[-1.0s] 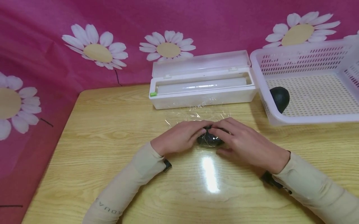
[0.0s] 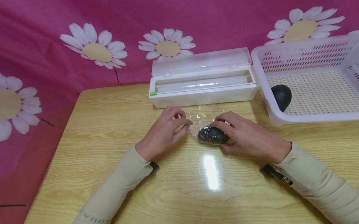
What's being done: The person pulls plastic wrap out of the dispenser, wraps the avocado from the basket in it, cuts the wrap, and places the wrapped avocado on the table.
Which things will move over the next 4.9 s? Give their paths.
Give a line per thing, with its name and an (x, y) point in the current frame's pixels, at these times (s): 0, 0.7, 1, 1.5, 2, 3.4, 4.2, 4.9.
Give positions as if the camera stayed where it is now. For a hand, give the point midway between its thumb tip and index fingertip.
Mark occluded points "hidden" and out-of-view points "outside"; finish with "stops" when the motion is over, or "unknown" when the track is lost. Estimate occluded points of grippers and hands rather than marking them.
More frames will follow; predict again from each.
sheet of clear plastic wrap: (202, 121) (205, 123) (202, 121) (206, 121) (206, 122) (205, 123) (203, 125) (208, 128)
left hand: (192, 124) (205, 119) (212, 132) (214, 137) (213, 138) (211, 133) (193, 131) (204, 130)
right hand: (218, 135) (217, 137) (218, 136) (222, 129) (224, 129) (218, 137) (216, 135) (215, 138)

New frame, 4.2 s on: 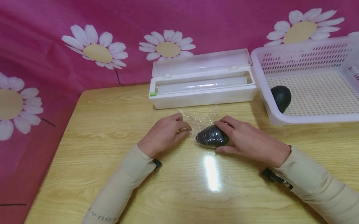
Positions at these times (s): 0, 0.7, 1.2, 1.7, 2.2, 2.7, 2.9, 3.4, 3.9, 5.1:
sheet of clear plastic wrap: (203, 126) (208, 128) (212, 130) (212, 129) (216, 130) (218, 131) (219, 131) (216, 132) stops
left hand: (192, 132) (204, 130) (217, 133) (220, 134) (219, 136) (218, 138) (218, 138) (217, 137) (218, 138) (219, 141)
right hand: (215, 136) (214, 139) (215, 137) (215, 138) (219, 132) (232, 133) (230, 129) (223, 133) (226, 132) (219, 124)

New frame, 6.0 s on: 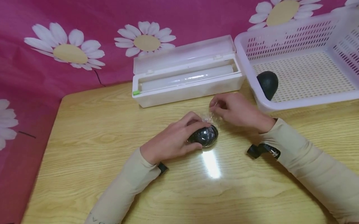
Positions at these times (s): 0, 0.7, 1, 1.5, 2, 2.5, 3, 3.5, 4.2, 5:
sheet of clear plastic wrap: (208, 126) (207, 127) (206, 127) (199, 131) (200, 128) (203, 126) stops
right hand: (211, 108) (210, 108) (209, 112) (207, 127) (206, 138) (220, 124) (218, 122) (213, 120) (217, 120) (215, 109)

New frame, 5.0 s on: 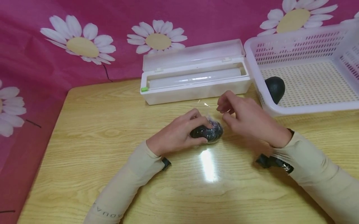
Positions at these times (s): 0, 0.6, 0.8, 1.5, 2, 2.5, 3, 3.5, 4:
left hand: (210, 135) (210, 136) (210, 136) (211, 127) (213, 131) (212, 131) (210, 129) (209, 133) (209, 132)
right hand: (221, 110) (208, 113) (212, 113) (218, 126) (217, 135) (220, 139) (224, 149) (214, 131) (214, 132)

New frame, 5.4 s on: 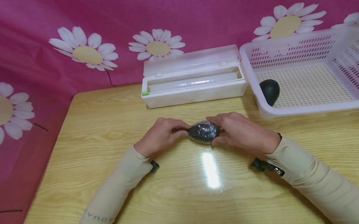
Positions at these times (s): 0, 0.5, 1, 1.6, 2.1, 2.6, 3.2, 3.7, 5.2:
dark avocado: (204, 131) (196, 130) (181, 127) (152, 128) (133, 126) (114, 125) (94, 124) (92, 123) (100, 115)
sheet of clear plastic wrap: (205, 131) (201, 129) (188, 127) (166, 126) (148, 124) (129, 122) (109, 121) (106, 121) (111, 114)
left hand: (192, 130) (193, 130) (181, 128) (161, 127) (145, 126) (127, 124) (108, 123) (104, 122) (107, 110)
right hand: (210, 130) (206, 128) (193, 125) (171, 126) (156, 123) (138, 120) (120, 119) (116, 118) (154, 104)

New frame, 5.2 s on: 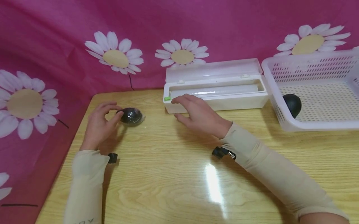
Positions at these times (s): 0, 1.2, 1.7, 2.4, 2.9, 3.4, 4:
dark avocado: (130, 116) (143, 113) stops
left hand: (128, 112) (160, 99) (178, 98) (198, 97) (200, 98) (200, 99) (199, 101)
right hand: (176, 109) (219, 95) (223, 92) (229, 93) (229, 95) (229, 96) (229, 98)

